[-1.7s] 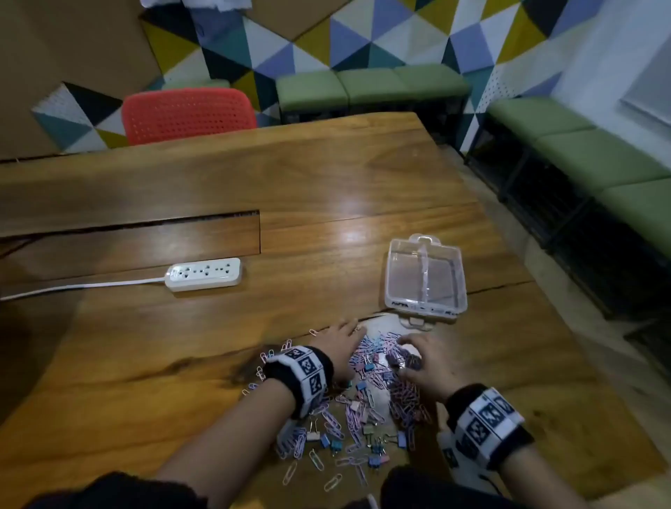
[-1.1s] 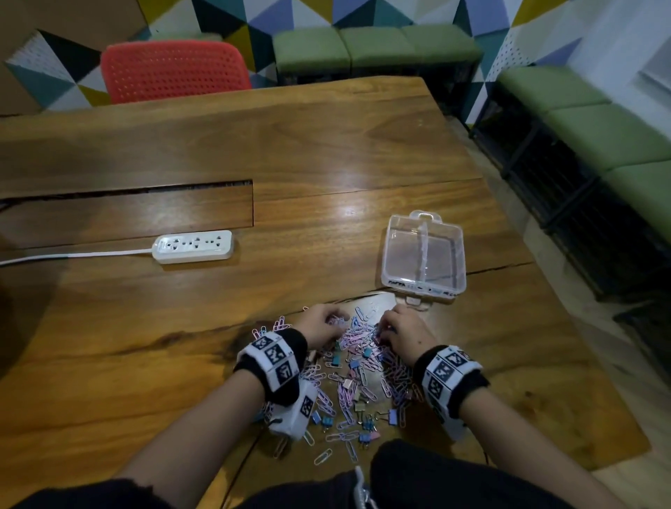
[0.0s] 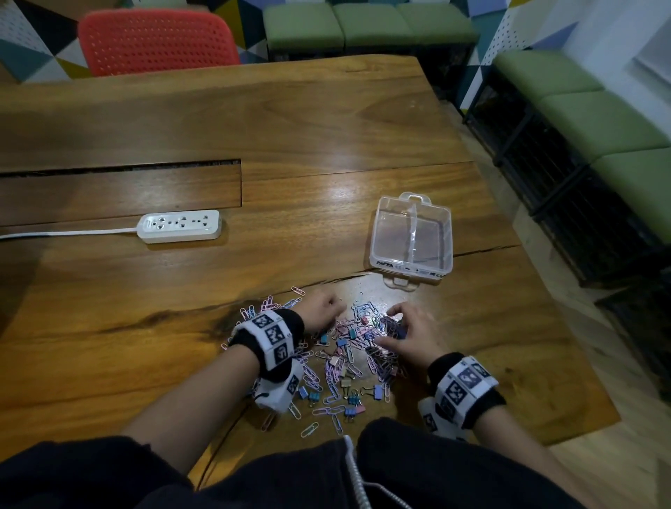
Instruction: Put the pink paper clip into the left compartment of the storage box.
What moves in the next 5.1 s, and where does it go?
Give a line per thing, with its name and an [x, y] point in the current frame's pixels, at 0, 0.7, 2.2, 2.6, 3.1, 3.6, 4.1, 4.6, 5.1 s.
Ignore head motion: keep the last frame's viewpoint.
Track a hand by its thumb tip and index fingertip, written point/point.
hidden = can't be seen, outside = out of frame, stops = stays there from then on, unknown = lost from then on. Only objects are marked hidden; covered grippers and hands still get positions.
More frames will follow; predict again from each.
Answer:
bunch of pink and blue paper clips: hidden hidden hidden hidden [343, 318] hidden hidden hidden [379, 238]
small bunch of paper clips: hidden hidden hidden [415, 314] [426, 337] hidden hidden hidden hidden
left hand: [345, 300]/[340, 311] [364, 307]/[350, 302] [360, 300]/[344, 304] [368, 318]/[346, 297] [356, 308]/[351, 314] [379, 328]/[384, 345] [392, 368]/[378, 340] [369, 285]/[368, 299] [386, 218]/[393, 232]
right hand: [373, 339]/[384, 323] [387, 323]/[395, 327] [366, 324]/[380, 319] [397, 308]/[401, 317] [415, 309]/[415, 323] [387, 348]/[412, 346] [400, 327]/[409, 338] [400, 223]/[398, 227] [429, 248]/[418, 249]

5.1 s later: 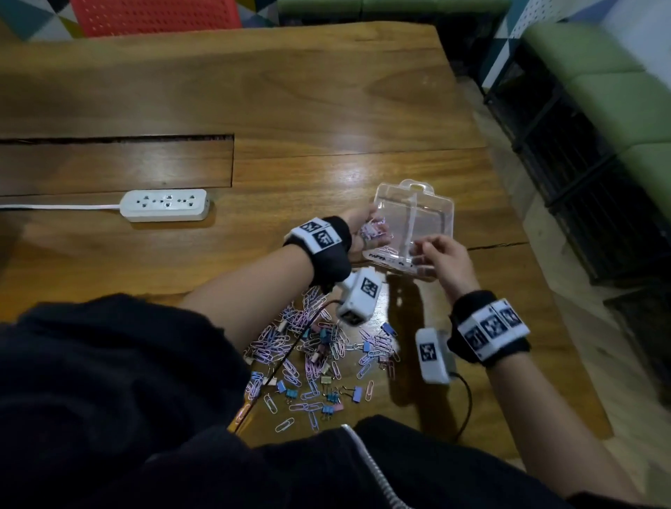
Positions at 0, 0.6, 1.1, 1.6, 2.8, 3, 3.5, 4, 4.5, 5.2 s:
bunch of pink and blue paper clips: [371, 230] [386, 234] stops
small bunch of pink paper clips: hidden hidden hidden hidden hidden hidden [434, 346] [430, 358] [425, 371] [432, 345]
blue binder clip: [388, 329] [388, 329] [393, 318] [397, 310] hidden hidden [393, 309] stops
left hand: [380, 209]/[387, 225] [360, 277]/[373, 272] [362, 316]/[355, 285] [359, 317]/[349, 300] [369, 293]/[362, 297] [369, 305]/[370, 295] [364, 291]/[368, 296] [372, 326]/[365, 317] [371, 320]/[357, 308] [391, 348]/[388, 348]
right hand: [424, 244]/[412, 245] [383, 335]/[390, 323] [380, 336]/[382, 315] [379, 339]/[389, 326] [372, 327]/[374, 316] [387, 337]/[381, 319] [437, 326]/[429, 331] [398, 352]/[401, 349] [414, 341]/[412, 359] [417, 348]/[413, 336]

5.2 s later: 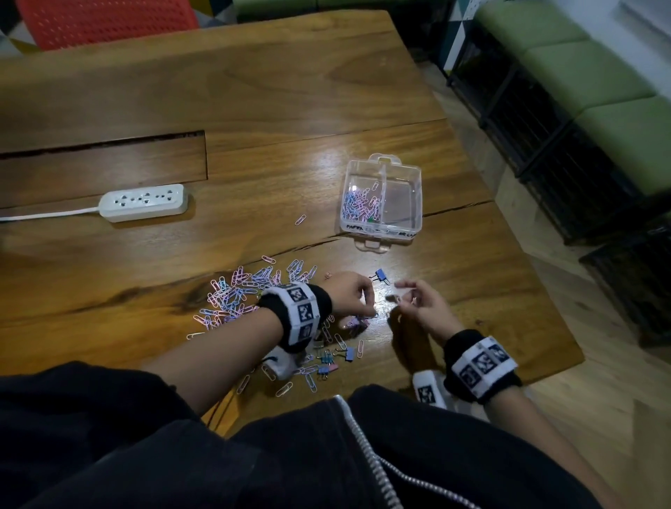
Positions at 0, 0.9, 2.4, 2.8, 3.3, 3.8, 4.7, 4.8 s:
bunch of pink and blue paper clips: hidden hidden hidden hidden [297, 296] [291, 289] [279, 275] [267, 277]
small bunch of pink paper clips: [413, 298] hidden [360, 324] [365, 319] [371, 314] [376, 309] hidden hidden
left hand: [376, 306]/[373, 307] [355, 285]/[352, 291] [341, 315]/[330, 317] [337, 328]/[331, 322] [306, 282]/[305, 287] [335, 321]/[340, 289] [291, 268]/[283, 272] [278, 271]/[274, 272]
right hand: [400, 304]/[394, 292] [393, 286]/[391, 287] [363, 329]/[355, 319] [336, 352]/[356, 343] [338, 335]/[344, 326] [368, 294]/[362, 296] [323, 303]/[326, 291] [318, 296]/[317, 287]

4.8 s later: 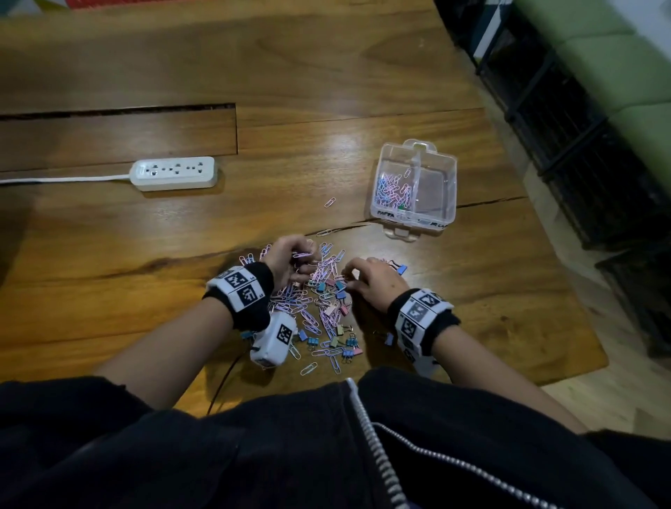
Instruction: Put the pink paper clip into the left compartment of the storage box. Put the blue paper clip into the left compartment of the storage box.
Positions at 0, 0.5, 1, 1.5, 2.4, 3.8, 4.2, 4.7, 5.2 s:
bunch of pink and blue paper clips: [301, 257] hidden hidden hidden [283, 274] [282, 300] hidden hidden hidden
small bunch of pink paper clips: hidden hidden hidden [369, 258] hidden hidden hidden hidden [408, 200]
left hand: [312, 251]/[308, 253] [299, 252]/[303, 257] [353, 263]/[318, 248] [332, 257]/[326, 272] [294, 260]/[295, 263] [291, 285]/[288, 285] [312, 291]/[299, 295] [326, 313]/[306, 298] [331, 259]/[323, 277]
right hand: [347, 280]/[345, 271] [348, 287]/[346, 283] [369, 278]/[372, 277] [360, 233]/[359, 243] [326, 274]/[331, 282] [316, 326]/[339, 310] [332, 313]/[340, 315] [353, 300]/[362, 297] [402, 203]/[411, 200]

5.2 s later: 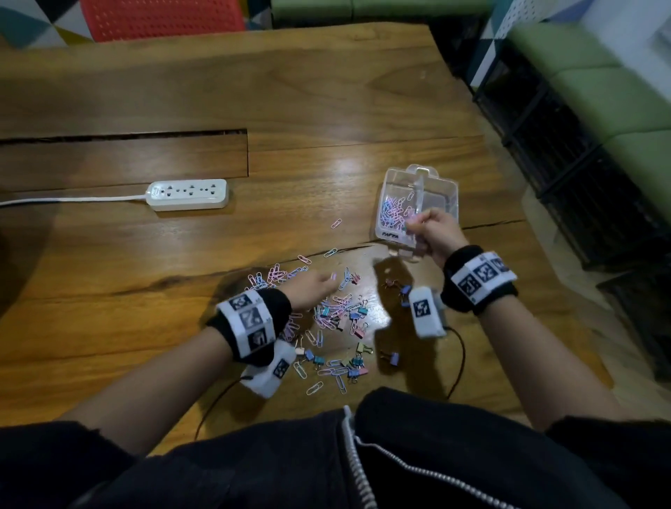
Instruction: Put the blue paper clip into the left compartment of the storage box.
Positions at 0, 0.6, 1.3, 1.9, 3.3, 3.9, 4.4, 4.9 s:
small bunch of pink paper clips: [412, 224] [411, 207] hidden hidden hidden hidden hidden hidden
left hand: [338, 279]/[330, 297] [405, 176]/[402, 176] [391, 172]/[398, 178] [334, 259]/[338, 255] [331, 307]/[327, 295] [331, 286]/[331, 289] [341, 268]/[335, 275] [357, 301]/[351, 294]
right hand: [406, 226]/[415, 224] [423, 201]/[411, 193] [388, 265]/[383, 259] [357, 283]/[353, 273] [356, 289]/[347, 285] [363, 283]/[356, 279] [384, 270]/[382, 279] [367, 312]/[371, 302]

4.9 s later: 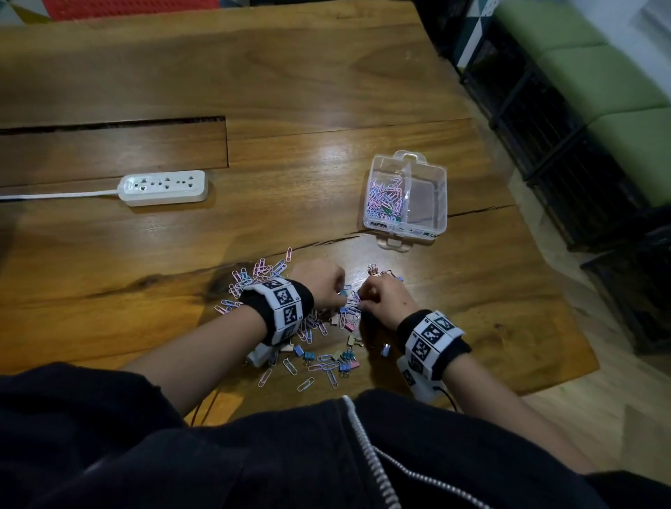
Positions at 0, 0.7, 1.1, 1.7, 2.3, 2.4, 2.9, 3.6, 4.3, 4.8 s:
teal binder clip: [343, 293] [354, 250] stops
left hand: [347, 293]/[341, 286] [358, 293]/[354, 292] [331, 266]/[330, 271] [346, 290]/[345, 278] [318, 266]/[321, 269] [335, 274]/[329, 280] [340, 307]/[344, 304] [340, 291]/[343, 288] [356, 254]/[355, 256] [335, 268]/[326, 266]
right hand: [357, 304]/[361, 293] [364, 317]/[367, 289] [364, 299]/[364, 290] [368, 290]/[365, 290] [370, 297]/[368, 305] [362, 309]/[366, 308] [378, 295]/[384, 296] [348, 323]/[365, 321] [362, 289]/[372, 290] [369, 295]/[371, 300]

